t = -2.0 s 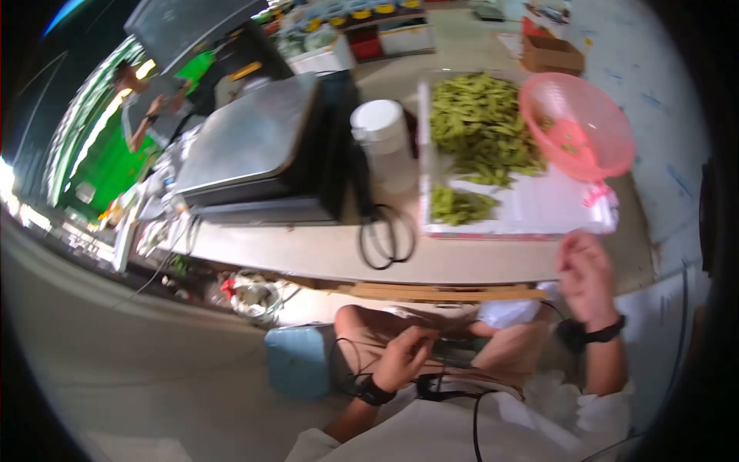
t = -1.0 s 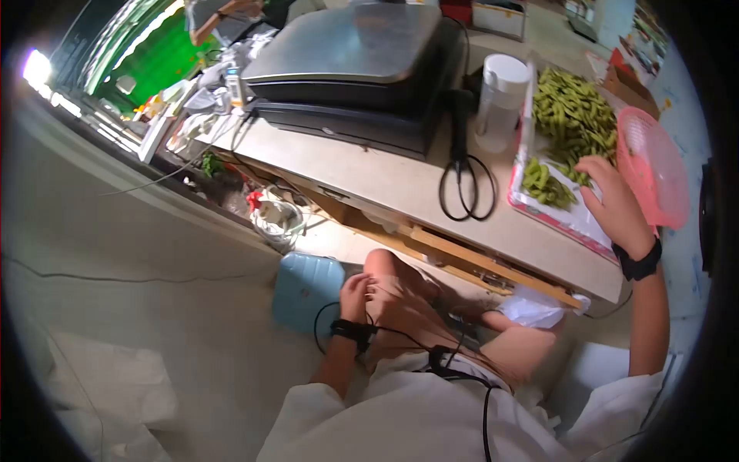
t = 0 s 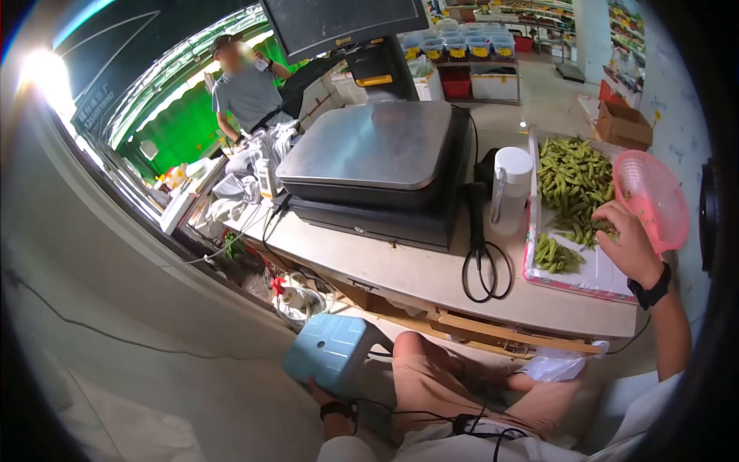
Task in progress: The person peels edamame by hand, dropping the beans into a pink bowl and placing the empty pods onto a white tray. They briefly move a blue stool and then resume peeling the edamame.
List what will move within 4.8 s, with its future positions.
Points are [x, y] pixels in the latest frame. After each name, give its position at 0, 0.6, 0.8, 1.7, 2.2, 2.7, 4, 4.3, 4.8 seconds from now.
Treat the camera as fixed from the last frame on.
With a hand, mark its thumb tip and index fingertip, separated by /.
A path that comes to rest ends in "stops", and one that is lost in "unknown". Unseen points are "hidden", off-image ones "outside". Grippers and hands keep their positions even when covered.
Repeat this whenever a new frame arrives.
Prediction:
blue plastic stool: [329, 352] [301, 351] [297, 350] [323, 355] [347, 345] [349, 358] [207, 384] [131, 389] hidden
left hand: [308, 378]/[319, 372] [257, 396]/[277, 373] [254, 394]/[271, 372] [292, 381]/[308, 366] [324, 366]/[342, 356] [331, 383]/[342, 373] outside/[190, 435] unknown
right hand: [603, 237]/[601, 221] [659, 216]/[649, 227] [622, 338]/[610, 298] [621, 335]/[616, 313] [666, 208]/[666, 202] [607, 247]/[603, 230] [648, 333]/[654, 309] [652, 345]/[659, 321] unknown

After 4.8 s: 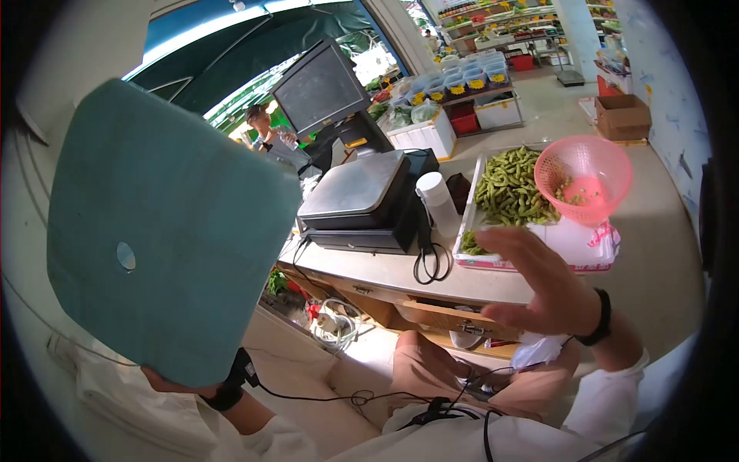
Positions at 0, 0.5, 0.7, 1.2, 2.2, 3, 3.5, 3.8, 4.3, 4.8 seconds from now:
blue plastic stool: [162, 237] [238, 175] [278, 125] [453, 15] [475, 32] [474, 55] [475, 63] [473, 61] [464, 67] [463, 66]
left hand: [184, 357]/[143, 342] [225, 319]/[187, 300] [220, 260]/[182, 248] [363, 288]/[369, 264] [413, 370]/[418, 365] [412, 374]/[417, 367] [413, 373]/[418, 367] [413, 372]/[417, 366] stops
right hand: [489, 313]/[487, 242] [440, 155]/[392, 70] [513, 68]/[471, 31] outside [543, 16]/[538, 27] [533, 33]/[530, 46] [532, 40]/[528, 52] [532, 44]/[529, 59] [520, 47]/[518, 61] [520, 46]/[520, 63]

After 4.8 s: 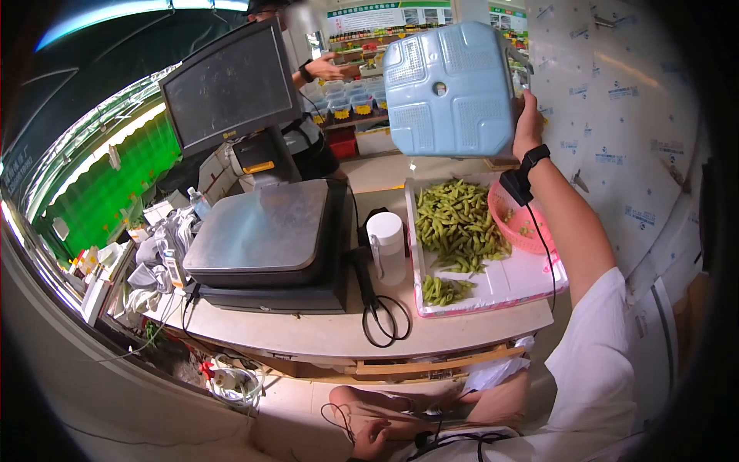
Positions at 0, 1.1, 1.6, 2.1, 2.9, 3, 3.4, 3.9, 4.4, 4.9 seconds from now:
blue plastic stool: [448, 90] [476, 69] [557, 90] [557, 90] [557, 90] [557, 90] hidden hidden hidden hidden
green edamame pod: hidden hidden hidden hidden [447, 404] [447, 405] [431, 415] [433, 413] [443, 410] [440, 413]
left hand: [386, 430]/[386, 424] [382, 431]/[382, 425] [403, 426]/[403, 420] [413, 435]/[414, 427] [438, 416]/[435, 403] [441, 416]/[438, 404] [432, 424]/[425, 418] [433, 422]/[429, 419] [441, 420]/[437, 416] [439, 424]/[434, 418]
right hand: [528, 88]/[512, 102] [530, 70]/[520, 72] [512, 246]/[505, 232] [461, 258]/[460, 253] [453, 408]/[443, 392] [452, 410]/[445, 396] [437, 419]/[433, 416] [440, 416]/[435, 417] [446, 414]/[446, 414] [443, 419]/[445, 417]

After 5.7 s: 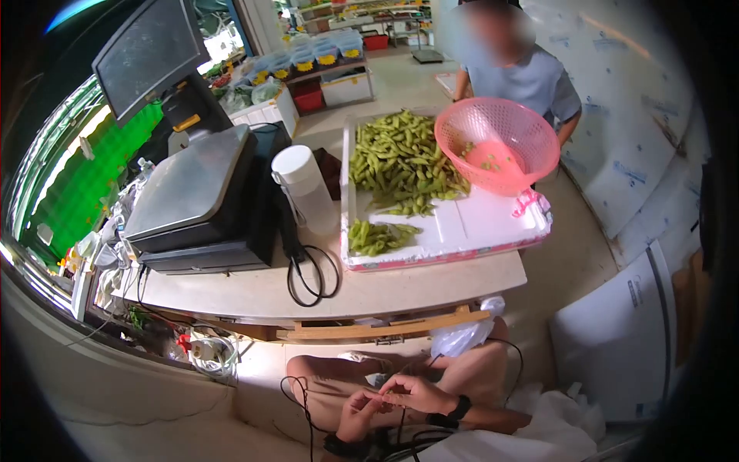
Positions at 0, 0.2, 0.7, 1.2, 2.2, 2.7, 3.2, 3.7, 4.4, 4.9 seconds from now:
green edamame pod: [381, 396] [390, 387] [399, 385] [408, 383] [409, 388] [395, 365] [361, 216] hidden hidden hidden
left hand: [378, 398]/[381, 398] [387, 391]/[389, 391] [405, 385]/[403, 377] [401, 387]/[399, 386] [405, 397]/[408, 395] [383, 370]/[383, 362] [358, 225]/[349, 221] [369, 351]/[368, 336] [347, 406]/[346, 395] [369, 394]/[374, 386]
right hand: [385, 397]/[381, 392] [397, 390]/[390, 386] [407, 378]/[403, 373] [413, 382]/[403, 375] [406, 401]/[404, 399] [426, 368]/[415, 364] [422, 251]/[415, 254] [433, 191]/[431, 187] [422, 201]/[425, 199] [380, 376]/[381, 373]

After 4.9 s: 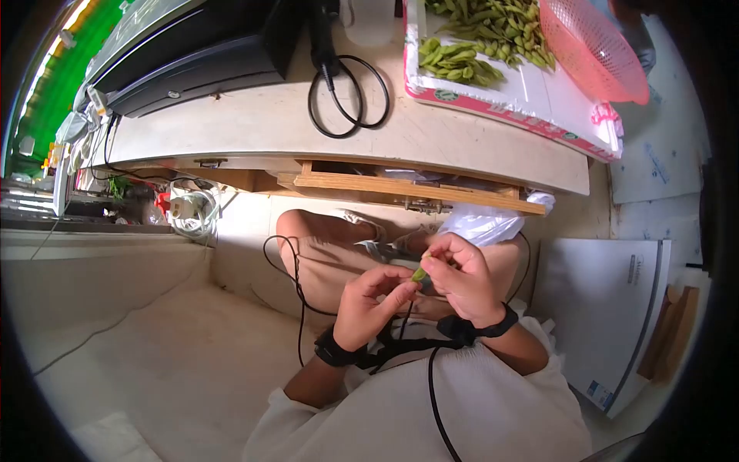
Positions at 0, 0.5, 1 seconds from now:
green edamame pod: [419, 273] [411, 253] [422, 255]
right hand: [429, 261]/[427, 255] [416, 275]/[413, 273] [424, 274]/[419, 274]

